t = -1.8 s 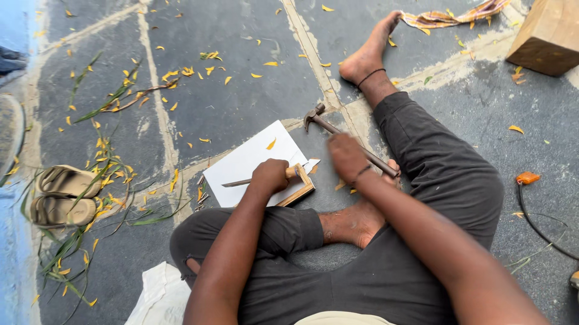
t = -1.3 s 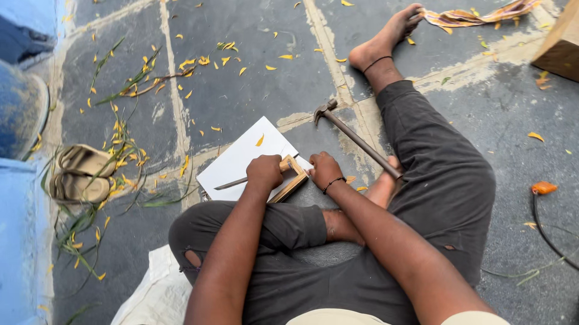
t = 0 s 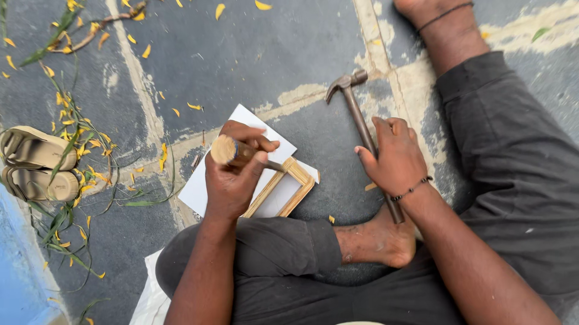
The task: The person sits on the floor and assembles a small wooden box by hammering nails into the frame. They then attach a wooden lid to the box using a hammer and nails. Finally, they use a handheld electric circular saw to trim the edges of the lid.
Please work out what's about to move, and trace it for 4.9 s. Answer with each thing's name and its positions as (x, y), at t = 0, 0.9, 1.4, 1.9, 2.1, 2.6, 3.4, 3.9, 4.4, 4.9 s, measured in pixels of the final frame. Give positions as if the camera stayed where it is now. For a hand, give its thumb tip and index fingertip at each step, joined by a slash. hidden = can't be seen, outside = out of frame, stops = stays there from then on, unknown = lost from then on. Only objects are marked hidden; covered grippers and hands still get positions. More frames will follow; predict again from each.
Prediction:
claw hammer with metal handle: (366, 140) (341, 160) (391, 204) (413, 214) (388, 237) (360, 227) (368, 215) (384, 208) (407, 199) (389, 215)
chisel with wooden handle: (246, 155) (268, 219) (290, 244) (285, 232) (283, 228) (280, 220) (283, 212) (283, 211) (286, 210) (277, 213)
left hand: (267, 154)/(262, 136) (292, 176)/(279, 185) (291, 171)/(284, 182) (289, 174)/(281, 174) (287, 186)/(282, 175) (290, 187)/(277, 194) (298, 185)/(288, 193) (300, 187)/(287, 197) (293, 186)/(287, 197) (288, 184)/(278, 197)
right hand: (359, 151)/(375, 118) (335, 172)/(356, 163) (347, 181)/(355, 171) (344, 193)/(361, 180) (346, 200)/(367, 188) (333, 211)/(344, 192) (338, 204)/(341, 187) (339, 199)/(347, 189) (346, 203)/(354, 193) (342, 207)/(352, 195)

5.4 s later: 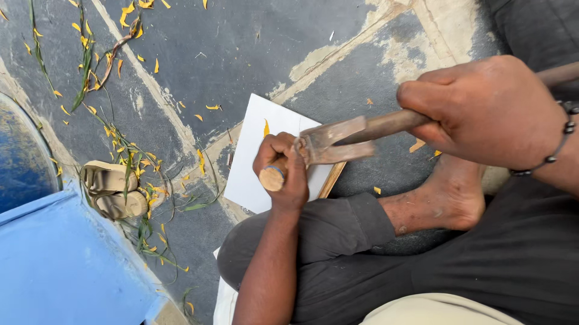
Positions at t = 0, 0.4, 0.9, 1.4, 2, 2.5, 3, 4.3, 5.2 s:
claw hammer with metal handle: (425, 115) (397, 150) (392, 61) (438, 75) (439, 50) (415, 64) stops
chisel with wooden handle: (277, 173) (246, 167) (199, 158) (179, 200) (177, 224) stops
wooden box frame with red-brown and white laminate panel: (279, 155) (279, 155) (279, 155) (279, 155) (279, 155) (248, 175) (224, 236) (259, 141) (205, 162)
left hand: (295, 148)/(292, 160) (288, 151)/(281, 160) (228, 131)/(213, 114) (201, 147)/(185, 143) (241, 122)/(224, 117) (214, 107)/(218, 118) (209, 44)/(153, 66) (237, 108)/(250, 101) (207, 128)/(208, 127)
right hand: (411, 131)/(419, 113) (365, 152)/(380, 135) (382, 58)/(396, 52) (411, 51)/(416, 42) (421, 26)/(432, 14) (362, 76)/(356, 37) (318, 109)/(314, 57) (351, 90)/(337, 73) (341, 99)/(329, 90)

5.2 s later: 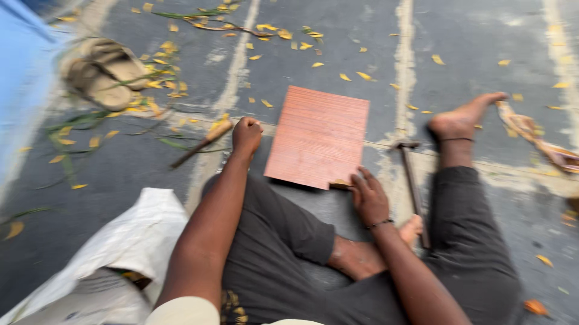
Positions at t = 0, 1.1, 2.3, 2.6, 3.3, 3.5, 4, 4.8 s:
claw hammer with metal handle: (413, 191) (412, 194) (400, 168) (392, 191) (368, 194) (374, 194) (371, 199) (359, 196)
wooden box frame with red-brown and white laminate panel: (318, 138) (318, 138) (318, 138) (318, 138) (319, 106) (322, 109) (312, 114) (319, 118)
left hand: (259, 124)/(259, 124) (256, 148)/(252, 143) (303, 157)/(305, 152) (338, 156)/(338, 152) (341, 133)/(340, 130) (333, 136)/(331, 133) (268, 122)/(267, 120) (282, 125)/(281, 121)
right hand: (353, 187)/(354, 177) (408, 196)/(418, 197) (392, 179)/(391, 177) (381, 221)/(377, 209) (361, 215)/(357, 211) (363, 213)/(359, 209) (361, 214)/(357, 212) (350, 215)/(354, 210)

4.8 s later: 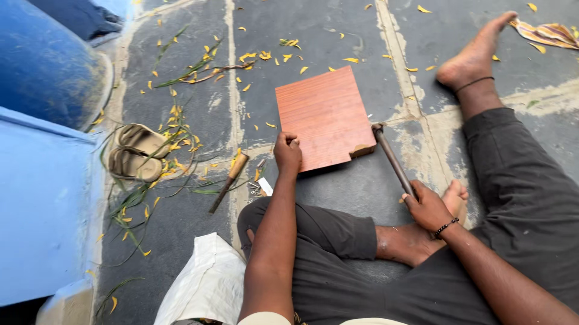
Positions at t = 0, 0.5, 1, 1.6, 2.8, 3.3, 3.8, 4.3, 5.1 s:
claw hammer with metal handle: (401, 175) (398, 169) (379, 173) (380, 175) (392, 172) (380, 179) (378, 174) (371, 176) (373, 174)
wooden box frame with red-brown and white laminate panel: (325, 119) (298, 127) stops
left hand: (295, 141)/(293, 139) (272, 146)/(269, 144) (275, 147)/(272, 144) (329, 149)/(327, 146) (329, 147)/(326, 138) (331, 147)/(327, 139) (330, 148)/(325, 135) stops
right hand: (402, 195)/(405, 188) (403, 190)/(400, 182) (391, 194)/(389, 180) (388, 196)/(378, 186) (397, 191)/(388, 183) (392, 198)/(388, 186) (391, 197)/(389, 180) (387, 199)/(386, 180) (391, 196)/(389, 177)

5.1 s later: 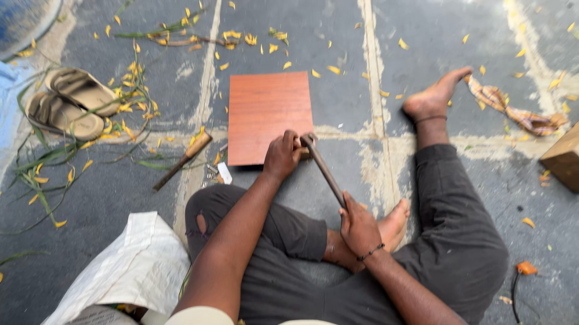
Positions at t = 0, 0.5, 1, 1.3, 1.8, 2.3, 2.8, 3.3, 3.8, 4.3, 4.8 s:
claw hammer with metal handle: (333, 185) (334, 185) (337, 183) (336, 182) (336, 177) (330, 177) (326, 188) (338, 198) (340, 182) (352, 179) (349, 179)
wooden box frame with red-brown and white laminate panel: (271, 118) (271, 118) (271, 118) (271, 118) (271, 118) (271, 118) (271, 118) (271, 118) (271, 118) (284, 120) (291, 116)
left hand: (300, 149)/(295, 137) (298, 150)/(295, 138) (300, 163)/(294, 136) (296, 168)/(297, 141) (295, 166)/(297, 141) (293, 167)/(295, 139) (289, 171)/(293, 141) (298, 173)/(303, 144) (300, 170)/(305, 137) (277, 157)/(293, 132) (297, 150)/(293, 132)
right hand: (343, 209)/(346, 191) (342, 212)/(346, 192) (346, 210)/(349, 191) (345, 210)/(348, 190) (345, 206)/(349, 185) (344, 207)/(346, 185) (341, 211)/(342, 191) (347, 219)/(348, 198) (351, 208)/(353, 187) (358, 201)/(360, 185) (355, 198)/(358, 185)

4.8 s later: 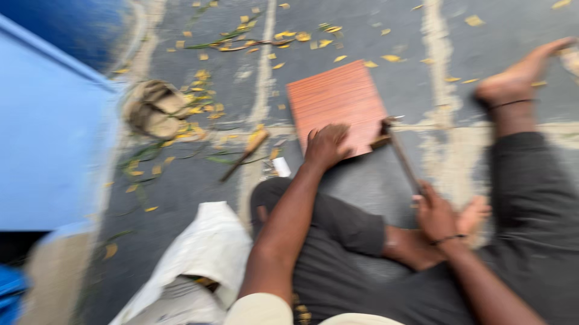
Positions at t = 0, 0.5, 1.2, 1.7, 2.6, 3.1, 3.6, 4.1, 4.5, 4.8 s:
claw hammer with metal handle: (409, 173) (407, 172) (395, 172) (392, 176) (391, 178) (394, 180) (392, 174) (382, 178) stops
wooden box frame with red-brown and white laminate panel: (338, 111) (320, 116) stops
left hand: (349, 144)/(344, 125) (271, 144)/(268, 142) (268, 146)/(267, 146) (267, 151)/(264, 149) (349, 141)/(350, 137) (349, 139)/(351, 136) (350, 140)/(347, 132) stops
right hand: (416, 195)/(420, 179) (413, 201)/(419, 185) (404, 200)/(407, 182) (398, 203)/(402, 186) (390, 200)/(384, 190) (393, 201)/(387, 193) (396, 203)/(400, 185) (390, 205)/(393, 187) (390, 205)/(395, 186) (392, 205)/(398, 185)

